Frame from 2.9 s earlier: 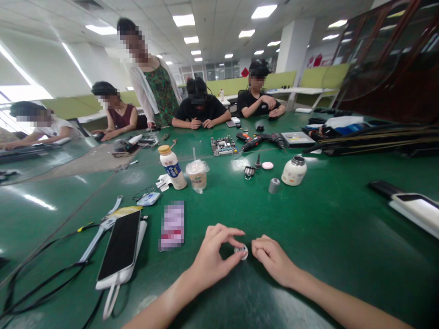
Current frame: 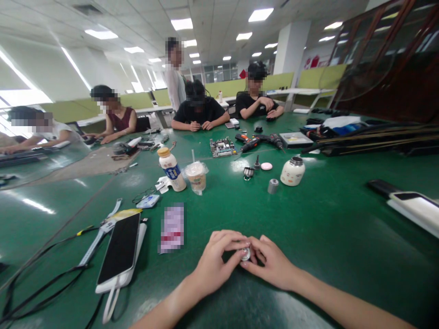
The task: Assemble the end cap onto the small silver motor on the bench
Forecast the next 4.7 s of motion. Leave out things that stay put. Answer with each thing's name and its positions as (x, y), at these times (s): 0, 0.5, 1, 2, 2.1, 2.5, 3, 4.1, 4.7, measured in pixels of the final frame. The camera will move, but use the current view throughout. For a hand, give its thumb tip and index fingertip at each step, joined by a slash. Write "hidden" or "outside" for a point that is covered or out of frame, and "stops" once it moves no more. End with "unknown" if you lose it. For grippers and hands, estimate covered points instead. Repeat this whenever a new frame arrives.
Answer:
left hand: (244, 253)/(250, 242) (241, 254)/(246, 238) (240, 248)/(240, 233) (245, 252)/(243, 235) (244, 252)/(244, 237) (241, 254)/(245, 233) (222, 228)/(220, 217) (249, 261)/(237, 237) (241, 253)/(244, 238)
right hand: (241, 263)/(246, 258) (240, 264)/(241, 254) (240, 265)/(239, 252) (240, 265)/(241, 254) (241, 264)/(241, 255) (240, 263)/(242, 256) (241, 265)/(239, 251) (242, 265)/(240, 254) (241, 266)/(241, 255)

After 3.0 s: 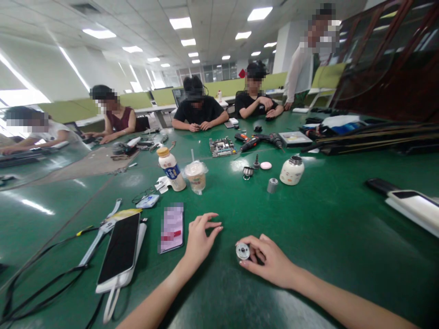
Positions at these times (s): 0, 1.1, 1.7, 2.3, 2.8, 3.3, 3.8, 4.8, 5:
left hand: (222, 227)/(220, 216) (248, 260)/(237, 236) (241, 252)/(243, 237) (219, 227)/(219, 216) (244, 253)/(245, 241) (244, 252)/(241, 229) (220, 224)/(219, 222) (239, 254)/(241, 230) (242, 253)/(235, 224)

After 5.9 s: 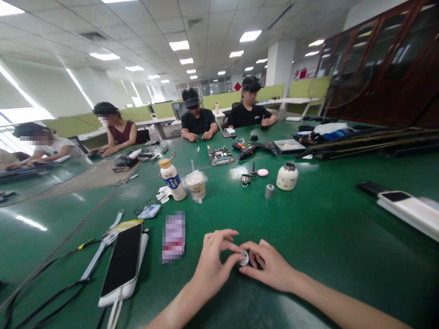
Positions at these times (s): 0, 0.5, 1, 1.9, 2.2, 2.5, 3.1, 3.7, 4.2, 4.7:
left hand: (241, 254)/(237, 237) (203, 229)/(200, 229) (250, 274)/(240, 246) (251, 274)/(241, 251) (251, 274)/(242, 254) (250, 273)/(241, 254) (251, 274)/(242, 251) (250, 274)/(240, 255) (250, 274)/(241, 251) (249, 274)/(241, 250)
right hand: (239, 271)/(239, 257) (240, 272)/(238, 257) (240, 259)/(239, 256) (245, 240)/(242, 239) (242, 252)/(246, 257) (246, 249)/(246, 243) (256, 224)/(257, 225) (243, 252)/(241, 253) (253, 234)/(259, 230) (247, 235)/(249, 233)

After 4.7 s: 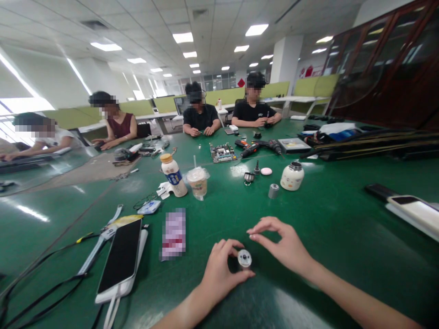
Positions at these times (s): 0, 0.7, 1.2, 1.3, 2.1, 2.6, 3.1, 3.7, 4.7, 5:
right hand: (251, 236)/(253, 234) (248, 249)/(249, 248) (247, 246)/(253, 247) (252, 237)/(258, 235) (261, 220)/(264, 221) (245, 258)/(248, 263) (243, 258)/(247, 258) (248, 262)/(245, 265) (245, 267)/(241, 246) (247, 268)/(246, 253)

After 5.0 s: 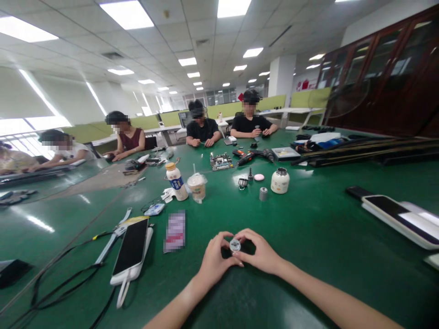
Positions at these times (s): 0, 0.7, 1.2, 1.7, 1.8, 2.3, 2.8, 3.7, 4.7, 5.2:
small silver cylindrical motor: (235, 245) (244, 251) stops
left hand: (243, 264)/(233, 238) (244, 244)/(246, 242) (224, 227)/(224, 224) (251, 250)/(252, 246) (252, 253)/(252, 244) (248, 254)/(242, 230) (222, 222)/(219, 215) (248, 249)/(245, 235) (230, 228)/(229, 221) (239, 236)/(235, 225)
right hand: (235, 255)/(235, 243) (241, 262)/(246, 254) (246, 261)/(249, 253) stops

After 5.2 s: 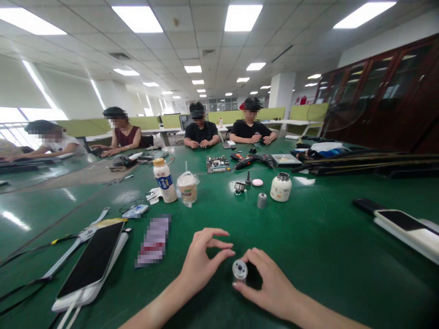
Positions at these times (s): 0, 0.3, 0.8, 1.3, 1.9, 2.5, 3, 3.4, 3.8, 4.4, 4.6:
left hand: (232, 251)/(227, 235) (241, 269)/(242, 250) (236, 259)/(234, 243) (218, 238)/(215, 227) (240, 269)/(240, 251) (242, 268)/(241, 250) (217, 237)/(216, 229) (241, 268)/(242, 255) (237, 271)/(241, 251) (209, 232)/(208, 225) (220, 238)/(217, 228)

